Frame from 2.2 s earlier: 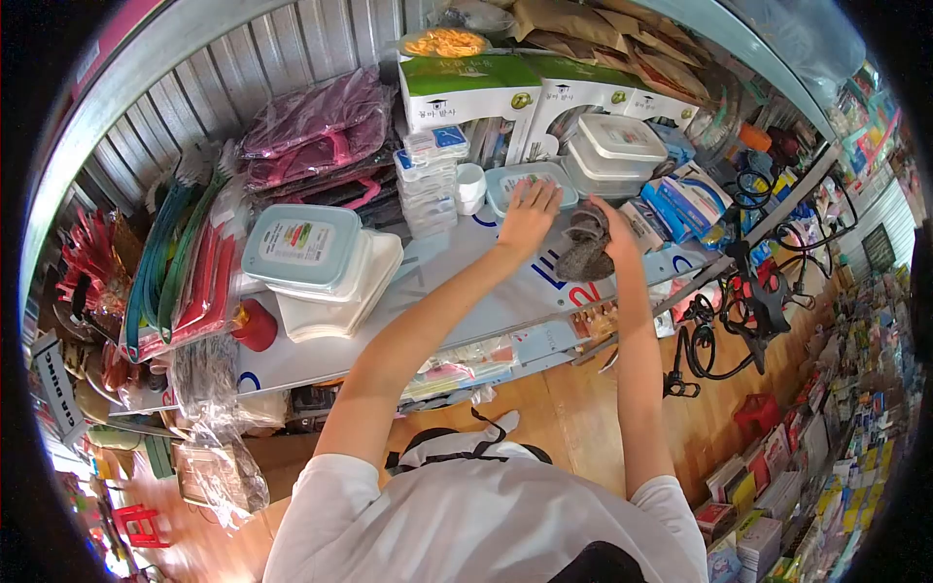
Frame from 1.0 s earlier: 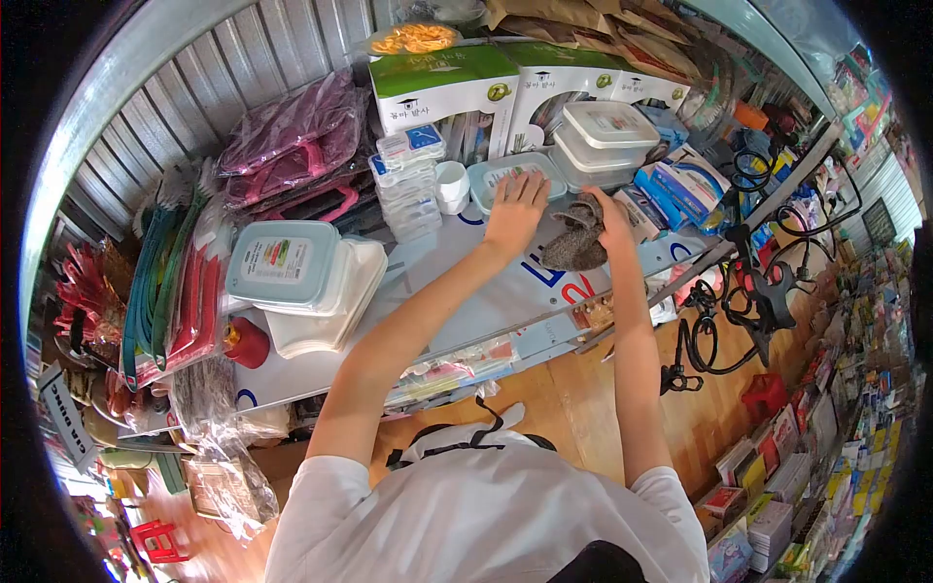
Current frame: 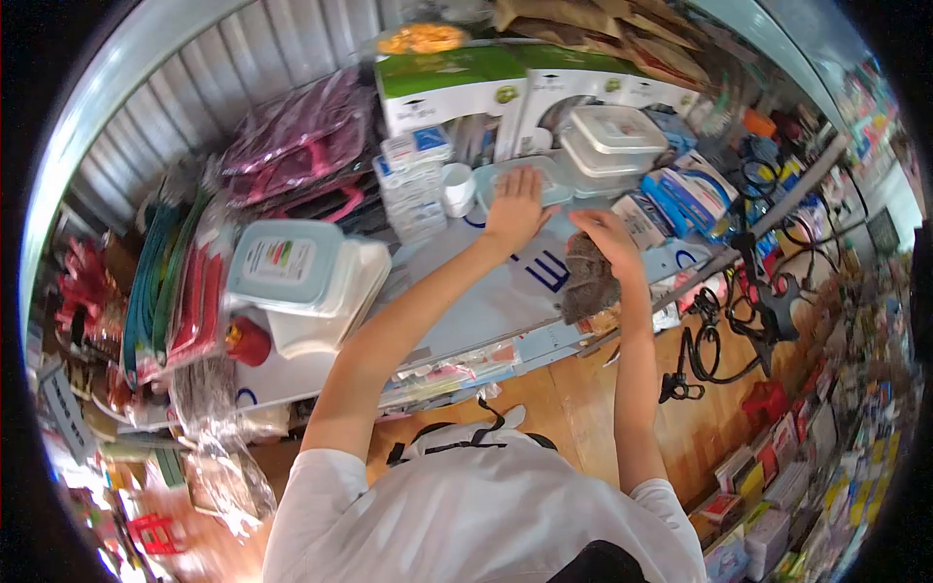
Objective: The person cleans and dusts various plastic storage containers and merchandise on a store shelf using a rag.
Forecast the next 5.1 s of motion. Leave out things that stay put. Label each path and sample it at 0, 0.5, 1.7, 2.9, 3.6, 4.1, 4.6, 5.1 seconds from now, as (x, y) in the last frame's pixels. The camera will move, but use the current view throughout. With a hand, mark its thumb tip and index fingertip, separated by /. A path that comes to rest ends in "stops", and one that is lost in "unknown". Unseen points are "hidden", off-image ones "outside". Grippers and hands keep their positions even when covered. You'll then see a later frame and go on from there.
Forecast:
gray-brown rag: (588, 277) (543, 275) (435, 375) (567, 254) (474, 362) (393, 384) (560, 266) (560, 235)
blue-lidded plastic container: (286, 265) (286, 265) (347, 248) (527, 165) (529, 193) stops
white-lidded plastic container: (318, 297) (318, 297) (318, 297) (318, 297) (308, 277) (306, 271) (529, 161) (535, 148)
left hand: (555, 212)/(536, 171) (468, 295)/(462, 257) (311, 318)/(279, 276) (505, 231)/(495, 183) (299, 325)/(251, 275) (287, 330)/(256, 295) (515, 252)/(478, 184) (538, 226)/(510, 166)
right hand: (573, 216)/(571, 220) (509, 223)/(518, 199) (396, 310)/(403, 247) (555, 188)/(584, 171) (431, 312)/(425, 265) (351, 338)/(357, 273) (573, 193)/(601, 167) (575, 175)/(599, 167)

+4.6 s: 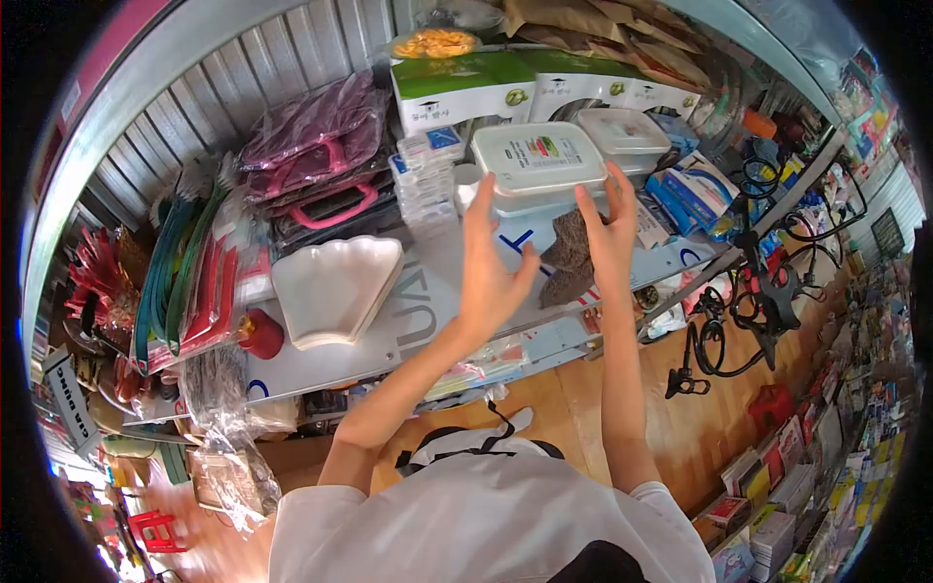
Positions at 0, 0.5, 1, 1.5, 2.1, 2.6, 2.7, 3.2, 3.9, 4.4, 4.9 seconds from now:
gray-brown rag: (569, 259) (568, 231) (573, 254) (575, 408) (640, 338) hidden hidden hidden (626, 349) (549, 450) (527, 351)
dark ceramic incense bowl: hidden hidden hidden (664, 293) hidden hidden hidden hidden hidden (538, 385) (448, 305)
ornate perforated metal lid: hidden hidden hidden (667, 289) hidden hidden hidden hidden hidden (546, 386) (462, 290)
left hand: (526, 244)/(491, 179) (548, 221)/(521, 164) (543, 226)/(520, 169) (465, 320)/(453, 285) (476, 317)/(471, 288) (484, 321)/(462, 298) (506, 305)/(476, 291) (507, 312)/(472, 294) (487, 313)/(476, 299) (491, 363)/(502, 318) (468, 343)/(438, 265)
right hand: (581, 189)/(606, 165) (582, 173)/(605, 166) (578, 214)/(596, 194) (567, 363)/(567, 356) (629, 308)/(643, 305) (632, 326)/(647, 320) (632, 329)/(647, 321) (631, 329)/(649, 320) (610, 324)/(632, 311) (526, 411)/(553, 359) (459, 330)/(472, 263)

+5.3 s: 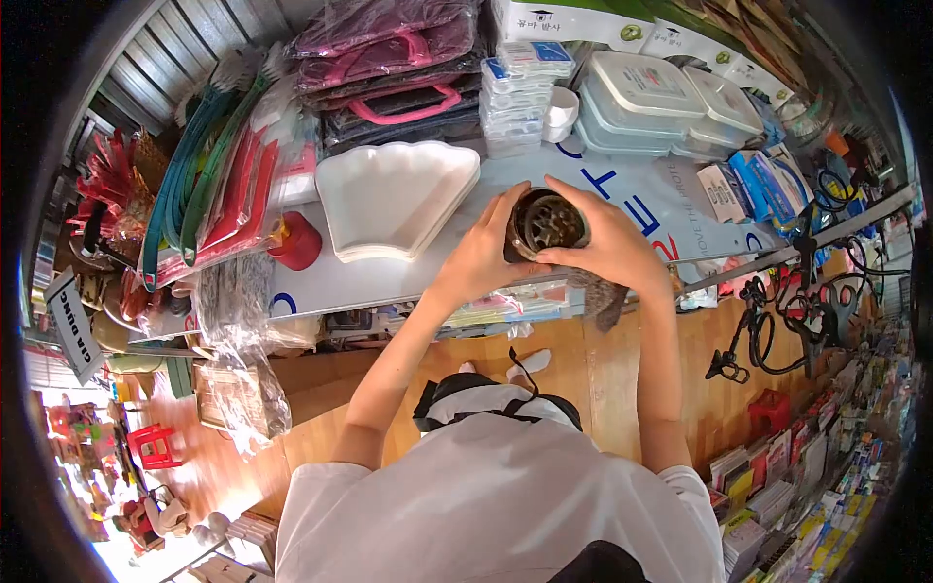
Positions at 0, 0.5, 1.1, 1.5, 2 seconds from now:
gray-brown rag: (601, 296) (591, 286) (633, 302) (608, 341) (571, 391)
dark ceramic incense bowl: (542, 233) (532, 219) stops
ornate perforated metal lid: (553, 223) (569, 230) (660, 288) (645, 313) (560, 321)
left hand: (539, 266)/(527, 184) (537, 261)/(519, 182) (540, 258)/(515, 176) (577, 355)/(564, 215) (565, 361)/(565, 255)
right hand: (544, 259)/(554, 183) (556, 240)/(573, 214) (644, 307)/(658, 302) (625, 347)/(643, 335) (564, 368)/(572, 345)

